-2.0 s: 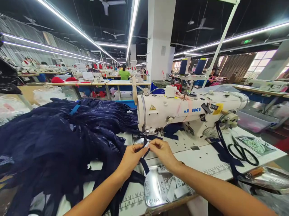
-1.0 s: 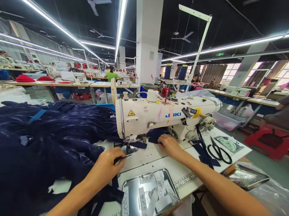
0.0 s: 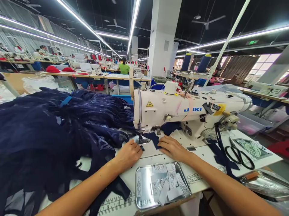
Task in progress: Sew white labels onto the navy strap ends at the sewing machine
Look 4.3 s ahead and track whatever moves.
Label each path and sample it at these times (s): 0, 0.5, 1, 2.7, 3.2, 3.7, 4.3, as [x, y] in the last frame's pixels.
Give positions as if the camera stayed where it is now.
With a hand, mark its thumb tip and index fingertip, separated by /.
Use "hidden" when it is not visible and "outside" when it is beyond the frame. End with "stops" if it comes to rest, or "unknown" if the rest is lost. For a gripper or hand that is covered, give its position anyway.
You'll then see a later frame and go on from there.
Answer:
navy strap: [142, 148] [142, 148] [142, 148] [142, 143] [142, 141] [141, 138] [136, 140]
small navy fabric tab: [153, 139] [149, 138] [144, 145] [140, 138] [140, 137] [141, 136] [141, 138]
left hand: [138, 151]/[137, 154] [138, 150]/[137, 155] [140, 150]/[140, 152] [140, 151]/[143, 152] [142, 149]/[144, 150] [142, 145]/[144, 148] [128, 142]/[135, 139]
right hand: [160, 149]/[158, 149] [153, 144]/[153, 147] [146, 146]/[147, 150] [151, 145]/[143, 142] [152, 143]/[143, 139] [151, 140]/[143, 138] [145, 151]/[142, 144]

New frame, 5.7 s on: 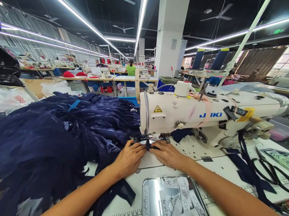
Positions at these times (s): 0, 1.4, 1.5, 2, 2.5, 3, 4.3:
navy strap: [125, 191] [125, 191] [125, 191] [125, 191] [125, 191] [125, 191] [141, 199]
small navy fabric tab: [151, 146] [154, 145] [154, 144] [153, 145] [151, 146] [150, 145] [159, 144]
left hand: [140, 156]/[149, 152] [140, 146]/[143, 142] [140, 145]/[144, 142] [140, 145]/[144, 142] [140, 144]/[144, 141] [141, 143]/[144, 141] [140, 178]/[143, 187]
right hand: [156, 152]/[150, 152] [158, 155]/[158, 150] [161, 155]/[160, 153] [166, 155]/[160, 158] [164, 158]/[157, 159] [158, 157]/[154, 159] [171, 158]/[171, 160]

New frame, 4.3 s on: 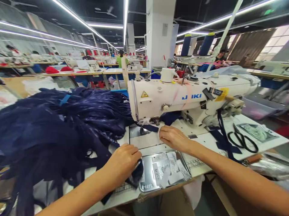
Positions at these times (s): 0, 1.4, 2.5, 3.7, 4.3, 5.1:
navy strap: [136, 173] [135, 153] [134, 148] [143, 137] [142, 140] [139, 137]
small navy fabric tab: [151, 128] [151, 128] [151, 128] [153, 129] [148, 131] [145, 129]
left hand: [134, 156]/[137, 162] [145, 139]/[141, 145] [145, 142]/[143, 145] [141, 143]/[140, 144] [140, 144]/[139, 145] [137, 139]/[137, 143]
right hand: [161, 138]/[161, 141] [143, 137]/[147, 138] [160, 129]/[161, 130] [160, 129]/[163, 135] [154, 141]/[157, 143] [147, 139]/[147, 140]

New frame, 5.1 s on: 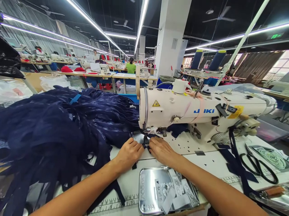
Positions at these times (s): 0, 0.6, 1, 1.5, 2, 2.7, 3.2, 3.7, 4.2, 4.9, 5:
navy strap: [144, 146] [144, 146] [143, 144] [143, 146] [146, 146] [146, 146] [147, 145] [145, 148] [146, 143] [146, 140] [147, 140]
left hand: [142, 147]/[141, 151] [141, 147]/[139, 152] [141, 145]/[139, 150] [141, 147]/[138, 153] [142, 149]/[142, 152] [144, 151]/[143, 154] [143, 149]/[141, 153] [141, 156]/[141, 160] unknown
right hand: [151, 149]/[151, 150] [152, 149]/[151, 150] [147, 152]/[152, 154] [152, 147]/[152, 150] [150, 144]/[150, 149] [149, 144]/[149, 148] [151, 150]/[148, 152] [151, 150]/[146, 149] [154, 147]/[148, 145] [156, 143]/[148, 140] [156, 143]/[148, 140]

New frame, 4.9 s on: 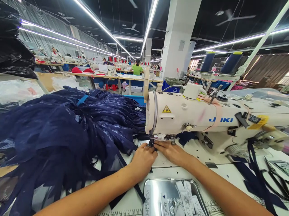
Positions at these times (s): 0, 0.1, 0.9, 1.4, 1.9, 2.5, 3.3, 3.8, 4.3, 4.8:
left hand: [153, 156]/[153, 158] [153, 155]/[153, 157] [144, 150]/[151, 153] [144, 155]/[152, 151] [143, 148]/[147, 145] [144, 149]/[151, 150] [142, 150]/[150, 146] [141, 145]/[144, 141] [143, 143]/[147, 141] [143, 142]/[147, 141]
right hand: [163, 150]/[154, 146] [162, 149]/[153, 145] [159, 153]/[154, 147] [158, 153]/[152, 149] [159, 152]/[152, 151] [159, 153]/[153, 150] [157, 154]/[153, 146] [157, 152]/[158, 144] [167, 153]/[163, 156] [163, 153]/[160, 156]

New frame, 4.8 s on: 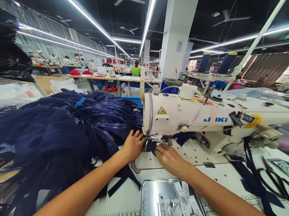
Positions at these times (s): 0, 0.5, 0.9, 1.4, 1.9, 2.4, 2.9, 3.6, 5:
navy strap: [128, 172] [128, 172] [128, 172] [136, 173] [133, 174] [128, 179] [139, 172] [140, 168] hidden
small navy fabric tab: [153, 146] [152, 145] [158, 145] [158, 145] [158, 145] [157, 146] [158, 144] [157, 145] [161, 143]
left hand: [141, 144]/[145, 142] [143, 142]/[145, 142] [141, 143]/[145, 142] [129, 173]/[137, 176] [131, 173]/[137, 177] [140, 182]/[139, 179] [143, 168]/[143, 175] [144, 147]/[144, 138] [157, 148]/[157, 144]
right hand: [161, 154]/[158, 157] [157, 154]/[155, 155] [165, 147]/[163, 150] [166, 147]/[164, 150] [169, 149]/[160, 145] [165, 142]/[164, 147] [167, 140]/[166, 144] [166, 139]/[164, 142] [165, 138]/[165, 139]

